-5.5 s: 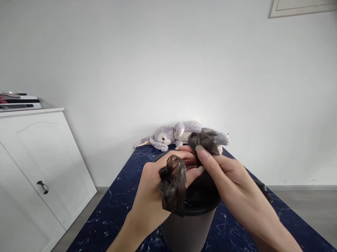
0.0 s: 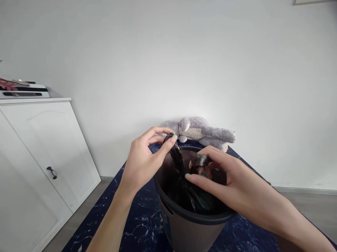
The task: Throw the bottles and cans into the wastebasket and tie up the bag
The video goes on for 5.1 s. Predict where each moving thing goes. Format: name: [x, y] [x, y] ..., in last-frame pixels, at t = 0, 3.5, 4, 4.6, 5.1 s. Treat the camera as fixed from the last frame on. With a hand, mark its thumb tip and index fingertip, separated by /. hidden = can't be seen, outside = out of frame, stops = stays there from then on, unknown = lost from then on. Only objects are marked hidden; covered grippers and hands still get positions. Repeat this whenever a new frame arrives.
filled black trash bag: [194, 189] [294, 241] [301, 244] stops
left hand: [179, 137]/[173, 135] [166, 142]/[172, 138] [180, 149]/[191, 149] outside outside
right hand: [189, 171]/[190, 167] outside/[331, 222] unknown

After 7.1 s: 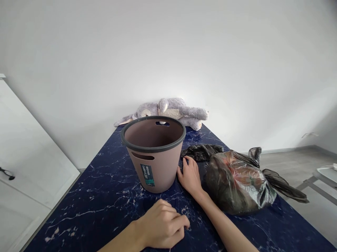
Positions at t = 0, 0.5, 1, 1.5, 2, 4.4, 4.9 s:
empty black bin liner: [202, 152] [202, 152] [196, 159] [187, 197] [182, 214] [213, 236] outside
left hand: [182, 220]/[186, 228] [177, 216]/[183, 224] [172, 204]/[176, 212] [173, 198]/[177, 198] [180, 207]/[182, 199] outside unknown
right hand: [180, 166]/[182, 159] [180, 166]/[182, 160] [180, 180]/[181, 170] [181, 251]/[172, 229] unknown

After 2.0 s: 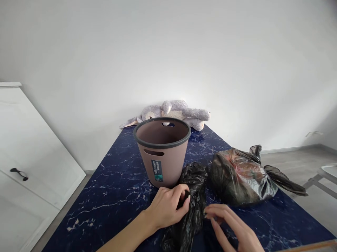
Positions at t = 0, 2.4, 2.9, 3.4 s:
empty black bin liner: [190, 203] [221, 224] outside hidden
left hand: [187, 198]/[189, 191] outside unknown

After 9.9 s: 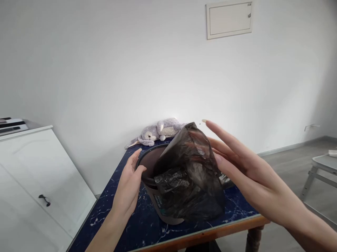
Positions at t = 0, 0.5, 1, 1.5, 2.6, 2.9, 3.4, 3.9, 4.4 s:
filled black trash bag: [225, 179] [225, 179] [225, 179] [225, 179] [225, 179] [225, 179] [225, 179] [204, 178] [201, 173]
mauve plastic wastebasket: [163, 185] [161, 183] [161, 183] [167, 193] [167, 168] [184, 153] [192, 148] [194, 145] [194, 145]
empty black bin liner: [189, 176] [180, 172] [173, 183] [168, 178] [168, 158] [187, 145] [194, 140] [197, 139] [197, 139]
left hand: [144, 164]/[141, 150] [183, 184]/[203, 183] [142, 164]/[144, 173] [142, 165]/[148, 168] [160, 200]/[154, 182] [156, 197]/[156, 187] stops
right hand: [216, 157]/[207, 123] [177, 143]/[161, 121] [169, 155]/[167, 147] [168, 134]/[163, 152] [167, 166]/[170, 156] [179, 146]/[184, 139] [194, 143]/[202, 128] [208, 160]/[217, 152] [198, 180]/[193, 176]

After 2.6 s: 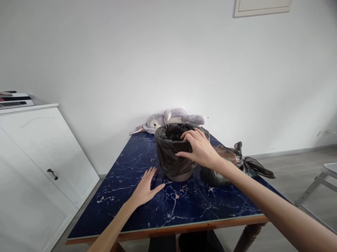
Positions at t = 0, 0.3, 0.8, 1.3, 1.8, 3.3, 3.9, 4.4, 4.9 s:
mauve plastic wastebasket: [178, 155] [194, 143] [202, 139] [205, 135] stops
empty black bin liner: [178, 146] [197, 135] [205, 131] [209, 130] stops
left hand: [165, 185]/[159, 168] [161, 182]/[161, 173] [160, 182]/[161, 174] [161, 181]/[161, 173] [161, 181]/[162, 173] [156, 159]/[158, 161] stops
right hand: [177, 153]/[182, 143] [189, 135]/[195, 128] [206, 133]/[216, 119] [218, 152]/[229, 145] [209, 171]/[204, 166] [166, 164]/[164, 166] stops

